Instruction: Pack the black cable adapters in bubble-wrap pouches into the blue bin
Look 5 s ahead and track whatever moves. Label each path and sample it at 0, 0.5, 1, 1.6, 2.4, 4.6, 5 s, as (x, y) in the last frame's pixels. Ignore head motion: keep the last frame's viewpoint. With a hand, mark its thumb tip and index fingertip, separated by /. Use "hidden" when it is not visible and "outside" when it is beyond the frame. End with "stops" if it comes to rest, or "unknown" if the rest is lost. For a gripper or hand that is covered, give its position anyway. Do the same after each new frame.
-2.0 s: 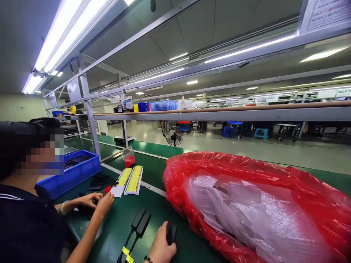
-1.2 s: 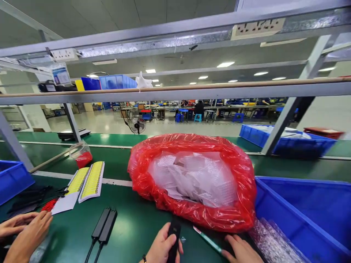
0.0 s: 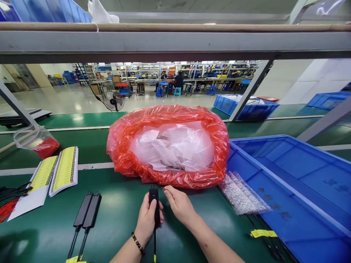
black cable adapter: (155, 207) (156, 208) (156, 207) (156, 206) (153, 205) (154, 191) (155, 201)
left hand: (156, 198)/(156, 197) (155, 200)/(154, 193) (156, 200)/(155, 192) (155, 201)/(154, 192) (155, 197)/(152, 192) (33, 245)/outside (61, 227)/(69, 229)
right hand: (166, 190)/(163, 192) (160, 194)/(161, 205) (159, 194)/(162, 205) (159, 194)/(161, 205) (164, 196)/(170, 204) unknown

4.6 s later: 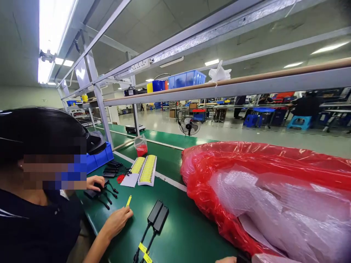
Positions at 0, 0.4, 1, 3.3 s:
black cable adapter: (243, 259) outside outside hidden
left hand: (131, 207)/(126, 217) (145, 210)/(148, 215) outside outside

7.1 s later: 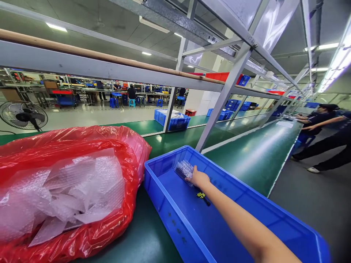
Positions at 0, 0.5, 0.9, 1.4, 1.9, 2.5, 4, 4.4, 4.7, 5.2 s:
green utility knife: hidden outside outside outside outside hidden hidden hidden outside (96, 226)
bunch of bubble-wrapped adapters: (188, 174) (186, 177) (181, 187) stops
right hand: (186, 176)/(197, 166) (185, 173)/(195, 164) (147, 168)/(154, 156) outside outside outside outside outside outside (83, 227)/(95, 221)

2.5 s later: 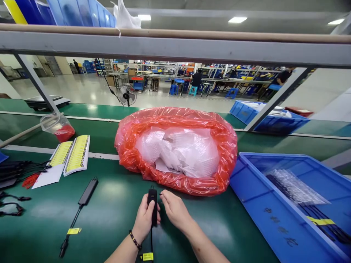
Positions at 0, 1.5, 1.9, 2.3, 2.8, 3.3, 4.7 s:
green utility knife: hidden hidden hidden (193, 213) (200, 177) (193, 225) (174, 215)
bubble-wrap pouch: hidden hidden hidden hidden (197, 165) (185, 203) (160, 190)
right hand: (162, 195)/(162, 201) (158, 196)/(160, 205) (158, 197)/(161, 207) (165, 198)/(172, 203) (197, 173)/(196, 174) (190, 187)/(181, 187) (164, 220)/(163, 224)

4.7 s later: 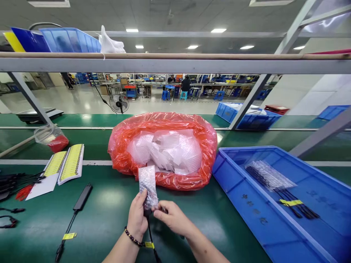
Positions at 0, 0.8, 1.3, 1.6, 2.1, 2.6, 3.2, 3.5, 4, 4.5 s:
black cable adapter: (148, 201) (174, 205) (221, 208) (218, 190) (229, 195) (228, 198) stops
black cable adapter: (83, 197) (83, 197) (88, 195) (110, 194) (144, 205) (153, 214) stops
green utility knife: (164, 210) (190, 207) hidden hidden hidden hidden hidden hidden hidden hidden
bubble-wrap pouch: (148, 186) (172, 200) (219, 205) (217, 188) (227, 192) (230, 196) stops
left hand: (148, 189)/(147, 191) (169, 227)/(163, 202) (86, 202)/(83, 192) (109, 196)/(109, 188) (147, 198)/(147, 198) (155, 207)/(156, 206) stops
right hand: (153, 214)/(154, 219) (176, 205)/(183, 211) (221, 212)/(226, 221) (226, 191)/(225, 192) (236, 193)/(237, 195) (171, 201)/(169, 207) (158, 201)/(158, 212) stops

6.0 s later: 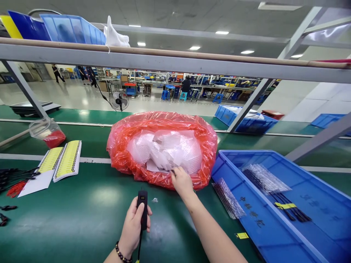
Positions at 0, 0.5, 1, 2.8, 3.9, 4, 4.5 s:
black cable adapter: (142, 210) (142, 211) (155, 216) (155, 208) (224, 194) (224, 194) (227, 198)
black cable adapter: hidden (100, 195) (100, 195) (100, 195) (102, 191) (102, 190) (128, 195)
green utility knife: hidden (200, 171) (178, 220) hidden hidden hidden hidden
bubble-wrap pouch: (174, 162) (179, 162) (166, 186) (158, 201) (222, 188) (223, 189) (230, 197)
left hand: (145, 201)/(146, 202) (144, 204)/(145, 201) (156, 207)/(157, 199) (172, 225)/(170, 211) unknown
right hand: (171, 171)/(171, 172) (191, 167)/(191, 169) (167, 193)/(163, 195) (161, 204)/(164, 209) (228, 191)/(226, 191) (224, 189)/(227, 189) (168, 212)/(165, 216)

